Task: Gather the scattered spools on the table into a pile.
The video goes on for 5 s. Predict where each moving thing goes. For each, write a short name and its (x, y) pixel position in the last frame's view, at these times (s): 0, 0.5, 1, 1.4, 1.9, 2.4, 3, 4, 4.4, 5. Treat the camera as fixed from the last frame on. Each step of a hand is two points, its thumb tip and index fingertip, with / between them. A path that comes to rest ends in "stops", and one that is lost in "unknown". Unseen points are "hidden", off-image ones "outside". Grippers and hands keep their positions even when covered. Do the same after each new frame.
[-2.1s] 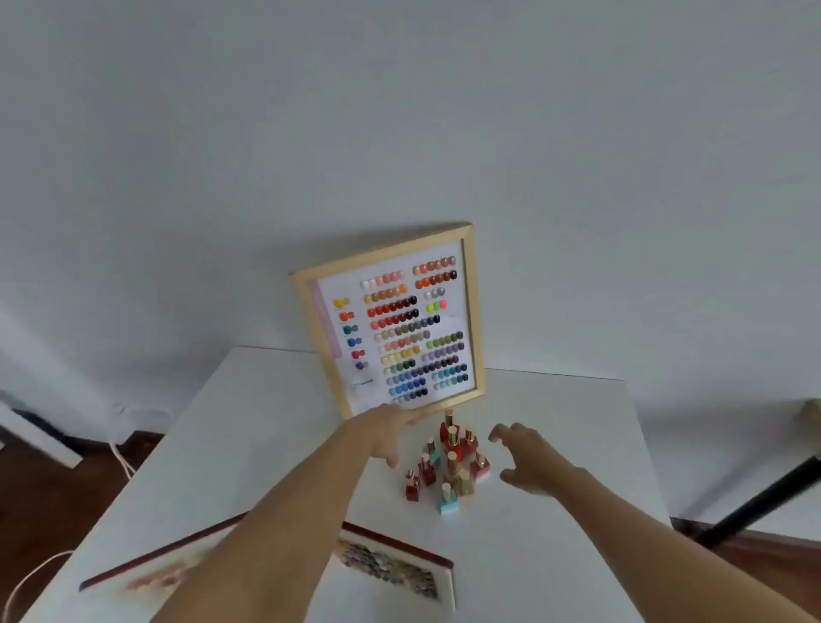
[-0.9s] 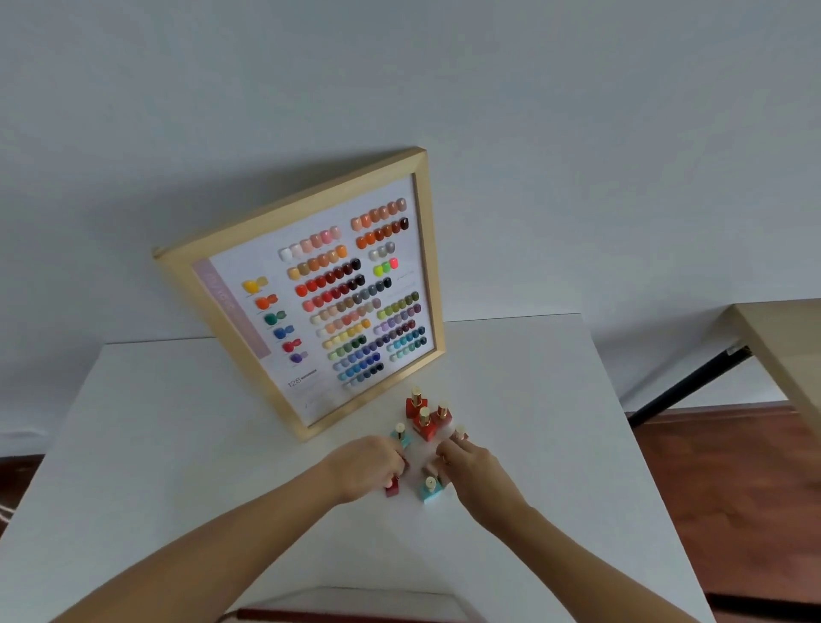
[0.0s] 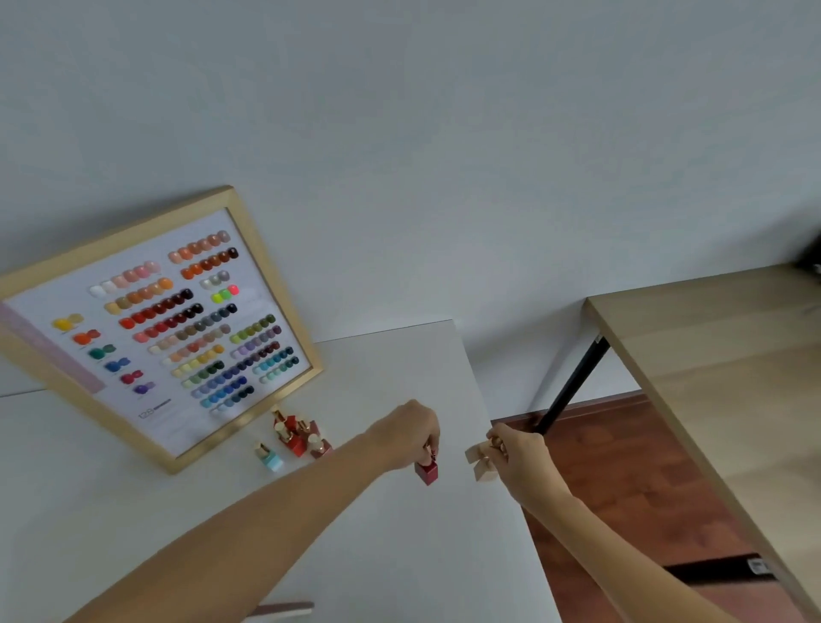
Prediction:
pair of dark red bottles: (427, 468) (464, 480) (448, 471) stops
pair of orange-red bottles: (290, 434) (290, 434) (290, 434) (290, 434) (290, 434) (295, 442) (342, 435) (423, 484) (423, 476) (423, 476)
pair of dusty pink bottles: (313, 439) (313, 439) (313, 439) (313, 439) (313, 439) (309, 433) (369, 429) (464, 431) stops
left hand: (424, 453)/(430, 446) (453, 463)/(455, 462) (435, 487)/(449, 429) (306, 409)/(307, 370) (289, 439)/(292, 409) (289, 428)/(291, 413) (334, 426)/(337, 412) (420, 474)/(421, 468) (408, 477)/(428, 430) (254, 444)/(263, 416)
right hand: (493, 448)/(491, 450) (492, 453)/(493, 455) (489, 477)/(485, 430) (404, 448)/(403, 396) (301, 445)/(311, 404) (298, 421)/(298, 413) (375, 413)/(372, 416) (468, 418)/(461, 413) (463, 416)/(458, 402) (354, 433)/(349, 416)

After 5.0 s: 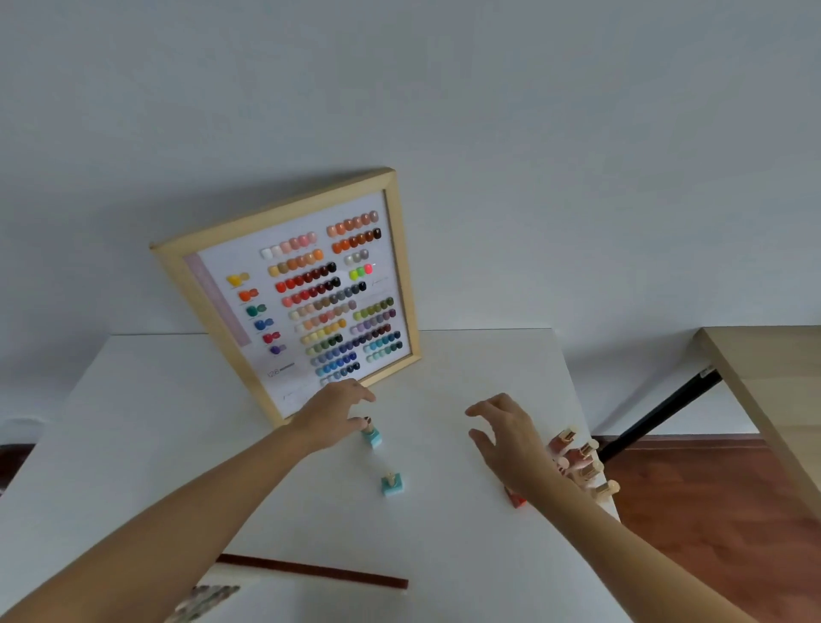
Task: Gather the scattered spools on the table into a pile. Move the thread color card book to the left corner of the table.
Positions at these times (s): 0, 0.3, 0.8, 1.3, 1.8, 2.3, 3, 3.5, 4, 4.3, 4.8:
open color card book: (257, 584) (257, 584) (257, 584) (257, 584) (257, 584) (257, 584) (257, 584) (257, 584) outside outside (26, 570)
turquoise bottle with gold cap: (372, 434) (372, 434) (373, 440) (455, 420) (510, 437) stops
turquoise bottle with gold cap: (391, 483) (391, 483) (397, 477) (500, 421) (524, 441) stops
left hand: (367, 421)/(375, 395) (361, 431)/(378, 410) (373, 425)/(381, 412) (457, 405)/(458, 398) (510, 419)/(513, 412) (515, 428)/(516, 416) (462, 418)/(465, 380) (253, 482)/(252, 436) outside/(99, 605) outside/(84, 605) outside
right hand: (472, 429)/(467, 411) (393, 483)/(384, 457) (398, 464)/(394, 455) (508, 412)/(510, 406) (540, 430)/(533, 425) (537, 431)/(530, 425) (522, 423)/(519, 403) (340, 478)/(347, 474) (288, 590)/(287, 587) (280, 569)/(283, 557) (138, 484)/(141, 482)

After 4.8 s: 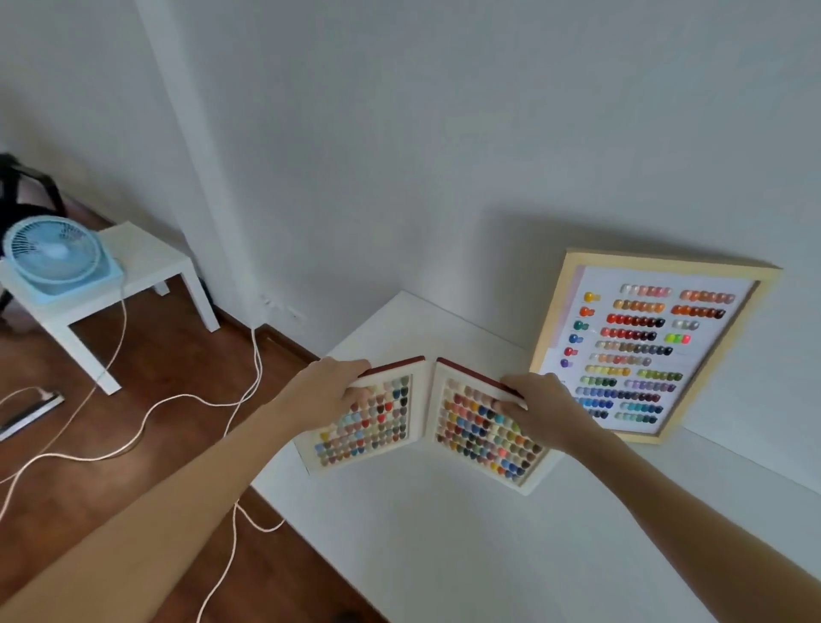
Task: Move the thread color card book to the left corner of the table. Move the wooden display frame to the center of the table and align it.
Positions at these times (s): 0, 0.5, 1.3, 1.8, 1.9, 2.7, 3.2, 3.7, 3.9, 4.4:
wooden display frame with color chart: (641, 349) (641, 349) (641, 349) (641, 349) (641, 349) (624, 344) (614, 347) (616, 349) (620, 346) (624, 331)
open color card book: (427, 411) (352, 336) (344, 327) stops
left hand: (363, 387)/(363, 384) (304, 318)/(298, 319) (305, 306)/(299, 306) (359, 288)/(350, 265) (388, 288)/(383, 262) (565, 356)/(555, 314) (550, 340)/(547, 315) (543, 325)/(540, 308) (545, 316)/(543, 300) (548, 301)/(546, 287)
right hand: (495, 401)/(492, 400) (396, 319)/(396, 318) (379, 304)/(384, 303) (423, 294)/(431, 289) (449, 294)/(455, 290) (675, 383)/(676, 382) (685, 371)/(713, 368) (701, 368)/(714, 366) (703, 375)/(716, 375) (701, 366)/(715, 365)

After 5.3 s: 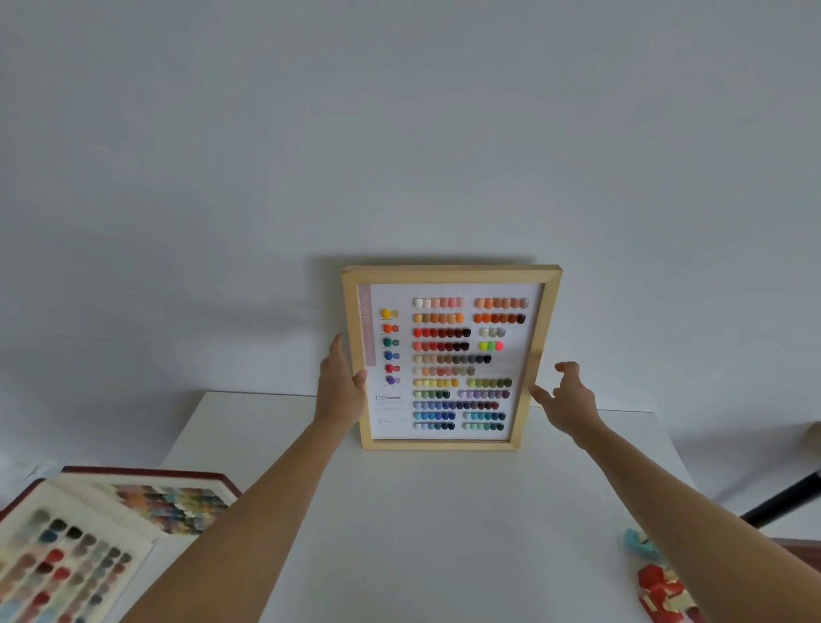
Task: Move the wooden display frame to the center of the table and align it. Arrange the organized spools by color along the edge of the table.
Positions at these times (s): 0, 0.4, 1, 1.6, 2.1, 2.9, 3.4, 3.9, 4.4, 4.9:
pair of dark red bottles: (706, 612) (706, 612) (706, 612) (706, 612) (706, 612) (710, 613) (717, 541) (674, 456) (659, 445) (661, 450)
pair of orange-red bottles: (662, 593) (662, 593) (662, 593) (662, 593) (662, 593) (663, 596) (647, 529) (621, 459) (619, 450) (619, 450)
left hand: (365, 372)/(340, 334) (386, 389)/(366, 350) (563, 501)/(557, 452) (663, 603)/(670, 557) (703, 618)/(718, 577) (684, 594)/(677, 581) (666, 525)/(660, 507) (642, 450)/(631, 437) (627, 438)/(620, 432) (625, 442)/(624, 433)
right hand: (532, 386)/(557, 371) (583, 417)/(602, 403) (729, 549)/(741, 543) outside outside/(770, 605) (745, 604)/(723, 590) (747, 526)/(729, 515) (691, 443)/(678, 441) (673, 437)/(665, 438) (672, 452)/(655, 423)

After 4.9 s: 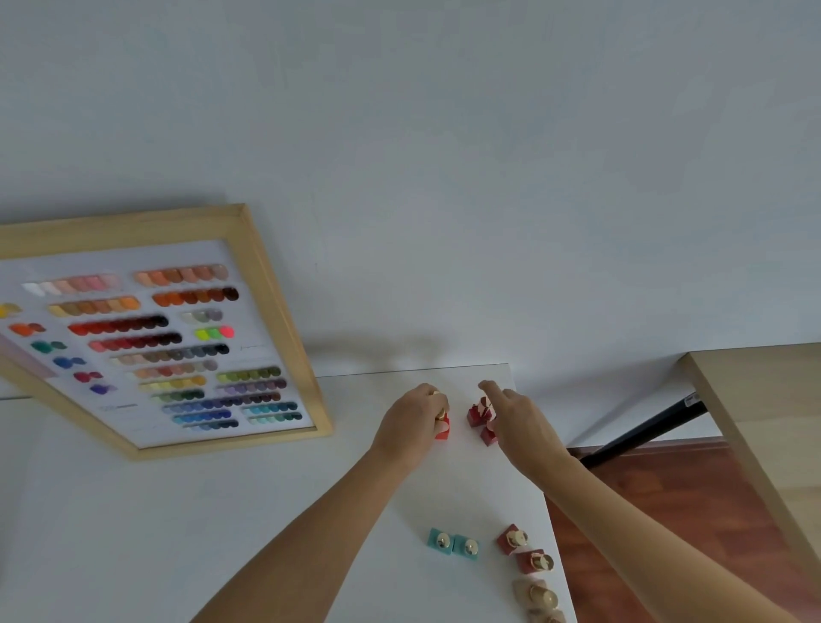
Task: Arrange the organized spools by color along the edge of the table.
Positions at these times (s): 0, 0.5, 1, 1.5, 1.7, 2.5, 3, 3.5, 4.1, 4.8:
pair of dark red bottles: (485, 423) (488, 428) (488, 428) (492, 416) (492, 412) (503, 385) (501, 368) stops
pair of orange-red bottles: (441, 425) (439, 419) (439, 418) (439, 419) (439, 415) (452, 390) (474, 366) (481, 365) stops
turquoise bottle with gold cap: (440, 541) (440, 541) (440, 541) (440, 541) (440, 541) (440, 541) (440, 541) (440, 541) (440, 541) (455, 572)
left hand: (440, 419)/(443, 407) (443, 433)/(434, 367) (445, 437)/(431, 391) (437, 430)/(434, 400) (437, 426)/(434, 395) (456, 405)/(447, 380) (475, 379)/(472, 378) (472, 396)/(456, 374) (421, 552)/(441, 511) (456, 589)/(463, 526)
right hand: (497, 423)/(482, 390) (481, 397)/(490, 384) (477, 388)/(488, 381) (507, 406)/(513, 412) (482, 422)/(512, 386) (504, 404)/(511, 369) (510, 384)/(505, 364) (510, 397)/(518, 365) (570, 571)/(539, 524) (546, 566)/(503, 516)

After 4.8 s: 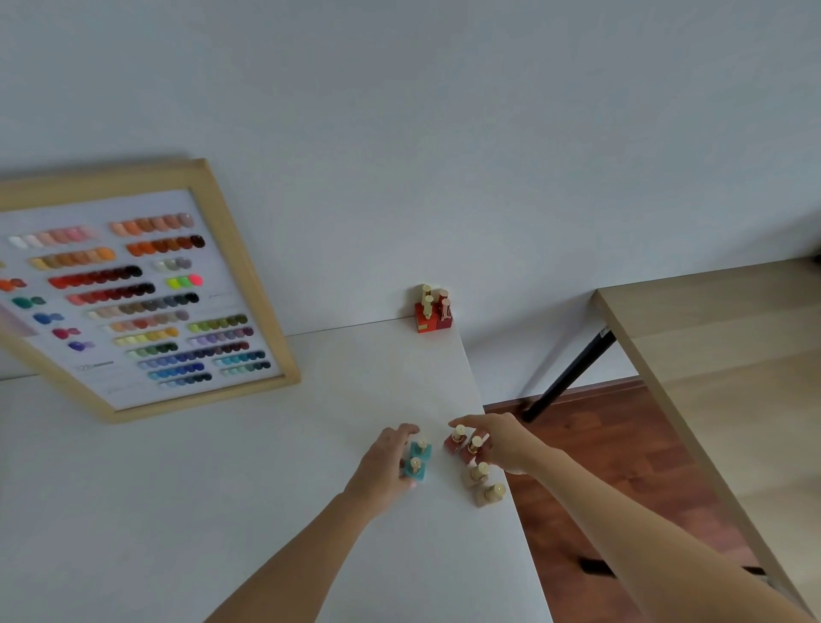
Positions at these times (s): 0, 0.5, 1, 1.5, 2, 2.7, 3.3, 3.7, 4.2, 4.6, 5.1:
pair of dusty pink bottles: (464, 444) (450, 429) (424, 365) (412, 340) (409, 339) (409, 321) stops
turquoise bottle with gold cap: (413, 469) (414, 451) (386, 374) (386, 354) (393, 350) (393, 330) stops
turquoise bottle with gold cap: (421, 451) (413, 435) (385, 359) (383, 340) (386, 336) (385, 318) (388, 311) stops
left hand: (415, 480)/(417, 433) (417, 465)/(417, 432) (391, 382)/(384, 355) (389, 364)/(380, 339) (412, 353)/(383, 334) (407, 339)/(381, 323) (426, 339)/(385, 319) (413, 331)/(381, 317) (410, 332)/(388, 318) (417, 394)/(410, 372) (467, 478)/(469, 468)
right hand: (485, 454)/(449, 422) (458, 450)/(442, 426) (420, 383)/(420, 355) (410, 354)/(410, 332) (439, 344)/(456, 322) (442, 327)/(444, 313) (438, 330)/(442, 311) (436, 330)/(443, 311) (445, 328)/(443, 316) (475, 388)/(470, 371) (495, 522)/(491, 489)

